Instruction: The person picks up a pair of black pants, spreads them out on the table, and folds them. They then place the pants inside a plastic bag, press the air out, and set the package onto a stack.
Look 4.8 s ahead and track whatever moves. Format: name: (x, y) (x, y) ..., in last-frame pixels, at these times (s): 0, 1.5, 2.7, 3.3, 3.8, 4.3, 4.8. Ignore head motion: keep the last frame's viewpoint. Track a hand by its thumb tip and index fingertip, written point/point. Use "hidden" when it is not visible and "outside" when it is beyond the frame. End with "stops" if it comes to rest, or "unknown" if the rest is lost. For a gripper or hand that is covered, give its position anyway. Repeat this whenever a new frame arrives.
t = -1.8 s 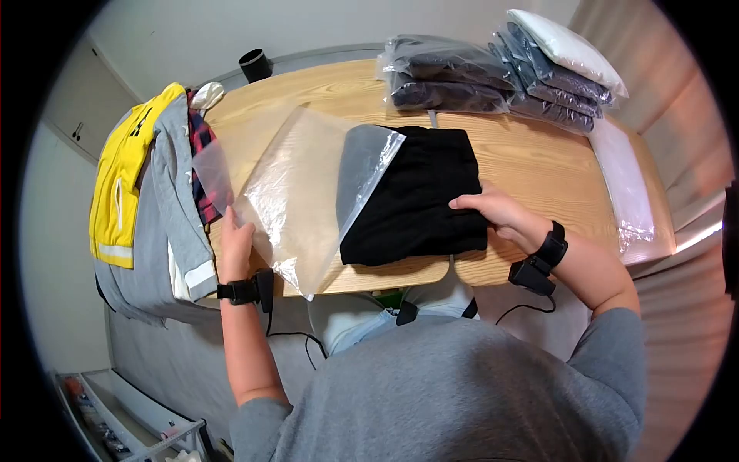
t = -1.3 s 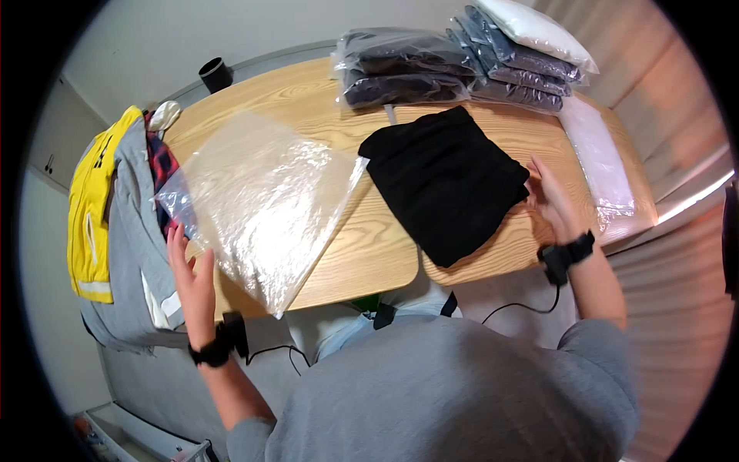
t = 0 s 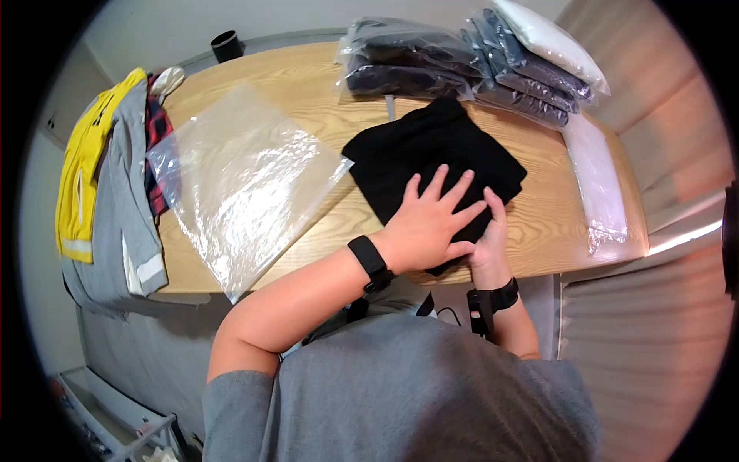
folded black pants: (436, 179) (332, 241) (333, 223) (324, 215) (317, 202) (283, 226) (298, 213)
clear plastic zip bag: (247, 187) (247, 187) (247, 187) (214, 167) (220, 168) (221, 166) (213, 173)
left hand: (470, 243)/(483, 198) (251, 239)/(242, 203) (231, 238)/(226, 183) (234, 249)/(246, 204) (235, 249)/(228, 222) (233, 247)/(215, 245) (229, 245)/(218, 239)
right hand: (487, 187)/(471, 175) (392, 206)/(365, 207) (375, 188)/(364, 190) (367, 172)/(351, 183) (367, 167)/(343, 177) (316, 276)/(292, 228) (272, 244)/(246, 234)

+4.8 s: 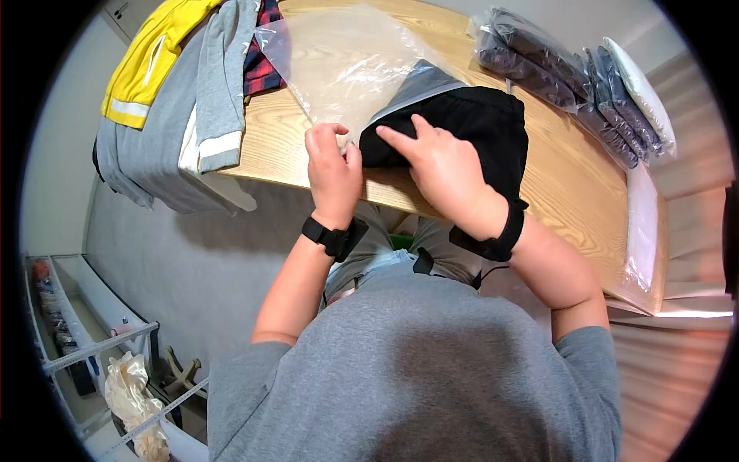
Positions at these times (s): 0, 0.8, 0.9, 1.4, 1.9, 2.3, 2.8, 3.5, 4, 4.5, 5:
folded black pants: (450, 133) (448, 128) (449, 125) (438, 119) (416, 130) (381, 123) (355, 115) (330, 112) stops
clear plastic zip bag: (353, 69) (352, 61) (355, 59) (348, 73) (346, 67) (315, 70) (300, 57) (287, 56) (286, 61) (290, 60) (301, 41)
left hand: (347, 141)/(340, 129) (353, 130)/(351, 117) (359, 133)/(357, 119) (357, 159)/(356, 143) (338, 158)/(338, 138) (310, 165)/(311, 146) (386, 201)/(385, 184) (406, 172)/(393, 162) (362, 242)/(365, 222) (349, 170)/(363, 110) (361, 166)/(358, 115)
right hand: (411, 151)/(388, 131) (409, 142)/(394, 110) (409, 140)/(393, 108) (415, 184)/(409, 133) (459, 144)/(442, 147) (417, 142)/(400, 146) (375, 131)/(364, 133) (348, 136)/(336, 141) (427, 75)/(433, 96) (386, 69)/(387, 79) (394, 101)/(403, 84)

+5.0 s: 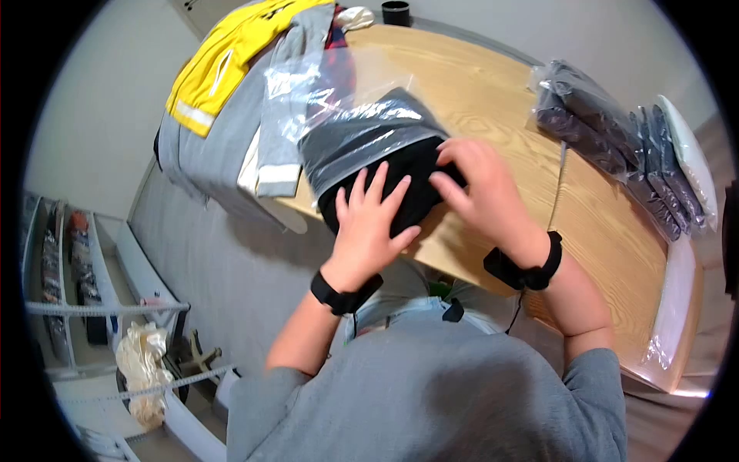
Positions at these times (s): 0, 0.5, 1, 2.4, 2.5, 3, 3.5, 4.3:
folded black pants: (381, 164) (377, 167) (362, 151) (409, 80) (445, 61) (551, 50) (565, 53) (538, 127)
clear plastic zip bag: (353, 113) (348, 107) (323, 109) (406, 142) (443, 129) (564, 136) (593, 145) (585, 83)
left hand: (406, 225)/(408, 178) (311, 186)/(318, 202) (310, 198)/(317, 212) (258, 91)/(261, 114) (287, 44)/(281, 67) outside outside unknown
right hand: (441, 173)/(452, 156) (382, 208)/(358, 178) (362, 182)/(346, 156) (543, 67)/(553, 92) (590, 66)/(605, 97) (676, 73)/(688, 116) (687, 93)/(697, 125) unknown

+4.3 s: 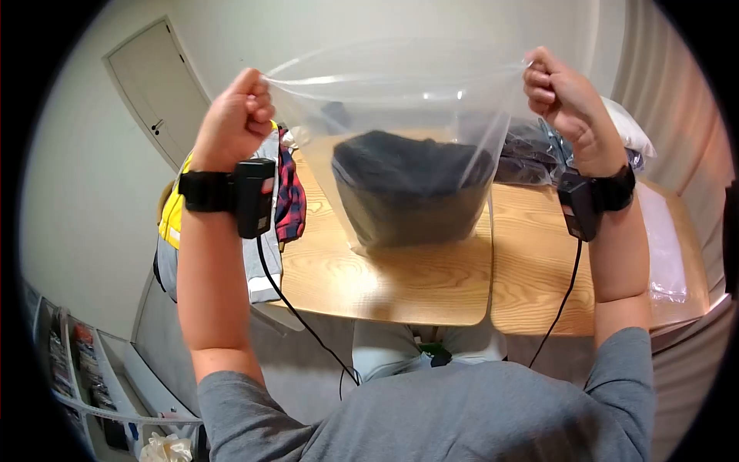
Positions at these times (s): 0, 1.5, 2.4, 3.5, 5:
folded black pants: (411, 189) (372, 205) (381, 226) (381, 238) (396, 252)
clear plastic zip bag: (404, 152) (382, 235) (390, 255) (388, 250) (396, 252)
left hand: (261, 65)/(253, 86) (342, 237)/(343, 248) (351, 278)/(349, 287) (335, 295)/(352, 292) (318, 284)/(335, 288)
right hand: (527, 50)/(549, 70) (416, 222)/(421, 223) (431, 252)/(432, 252) (467, 245)/(453, 256) (470, 244)/(469, 262)

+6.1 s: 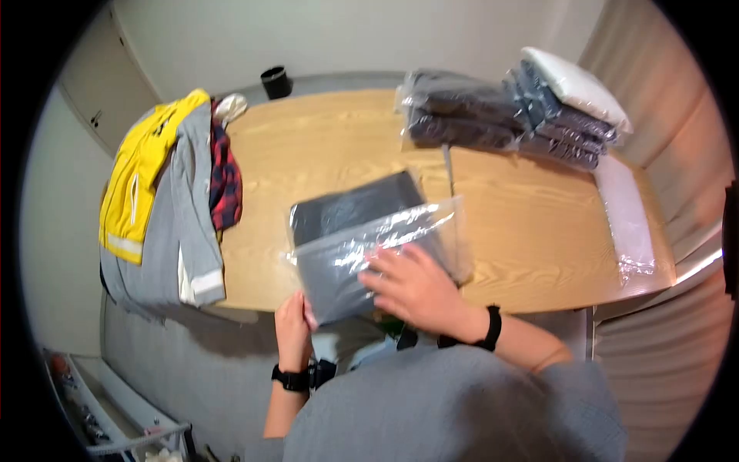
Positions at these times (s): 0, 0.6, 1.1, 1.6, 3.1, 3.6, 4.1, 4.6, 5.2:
folded black pants: (369, 245) (358, 240) (358, 235) (356, 242) (362, 248) (360, 236) (338, 183) (365, 240) (362, 247)
clear plastic zip bag: (374, 245) (362, 242) (359, 236) (358, 242) (362, 248) (360, 234) (338, 181) (365, 240) (362, 247)
left hand: (295, 289)/(307, 308) (364, 292)/(358, 242) (363, 289)/(360, 246) (358, 287)/(353, 226) (334, 326)/(331, 285) (283, 264)/(265, 227) (294, 211)/(277, 184) (304, 235)/(289, 253) (359, 289)/(355, 232)
right hand: (383, 294)/(370, 271) (385, 268)/(373, 238) (384, 267)/(373, 236) (380, 265)/(362, 235) (411, 276)/(404, 243) (455, 250)/(438, 190) (399, 200)/(391, 170) (410, 198)/(410, 202) (383, 275)/(369, 235)

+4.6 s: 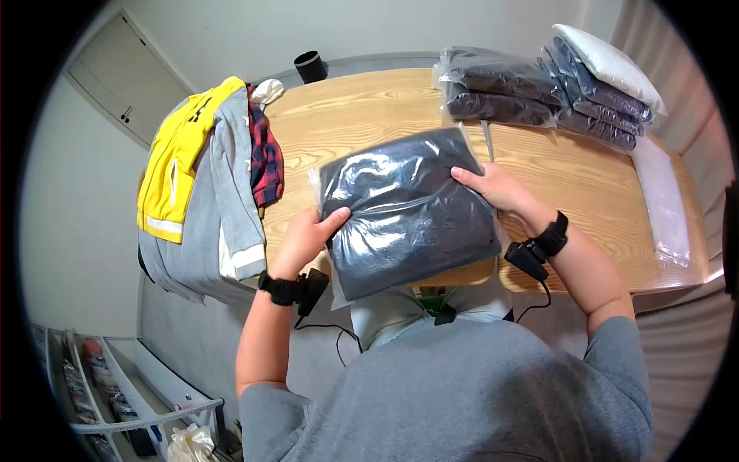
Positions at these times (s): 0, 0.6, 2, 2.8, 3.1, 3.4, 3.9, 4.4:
folded black pants: (406, 211) (404, 218) (414, 222) (426, 213) (435, 205) (429, 205) (496, 50) (511, 54)
clear plastic zip bag: (406, 211) (404, 218) (414, 222) (426, 213) (435, 208) (428, 208) (496, 51) (511, 54)
left hand: (346, 207)/(331, 225) (400, 260)/(397, 204) (339, 227)/(330, 216) (369, 219)/(368, 211) (369, 212)/(381, 210) (365, 225)/(374, 220) (355, 236)/(359, 243) (357, 235)/(360, 241)
right hand: (451, 170)/(451, 175) (425, 247)/(410, 207) (462, 224)/(482, 182) (468, 260)/(474, 282) (492, 206)/(455, 206) (469, 208)/(451, 197) (532, 51)/(507, 42) (524, 56)/(515, 61)

